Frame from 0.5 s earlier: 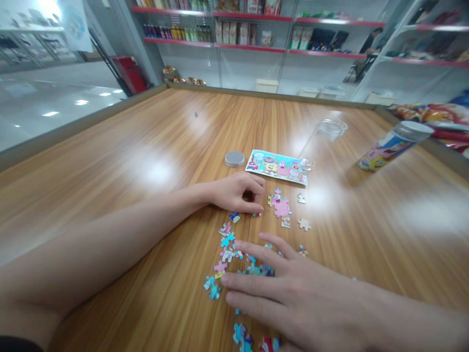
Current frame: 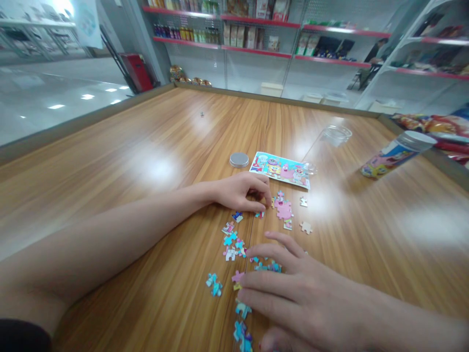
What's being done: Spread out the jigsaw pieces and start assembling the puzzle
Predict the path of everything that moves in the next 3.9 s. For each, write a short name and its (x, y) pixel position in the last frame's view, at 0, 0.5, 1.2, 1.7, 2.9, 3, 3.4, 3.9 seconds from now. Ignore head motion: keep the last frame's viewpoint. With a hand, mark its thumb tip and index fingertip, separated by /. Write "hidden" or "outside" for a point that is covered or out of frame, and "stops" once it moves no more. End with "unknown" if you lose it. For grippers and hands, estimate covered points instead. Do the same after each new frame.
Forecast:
pink and yellow jigsaw piece: (237, 279) (244, 283) (277, 225) (292, 199) (279, 213) stops
left hand: (265, 211)/(270, 209) (265, 210)/(273, 207) (264, 206)/(278, 208) (265, 208)/(281, 209) stops
right hand: (261, 349)/(243, 301) (254, 282)/(254, 278) (258, 290)/(261, 289) (300, 196)/(296, 197) (284, 215)/(277, 212) stops

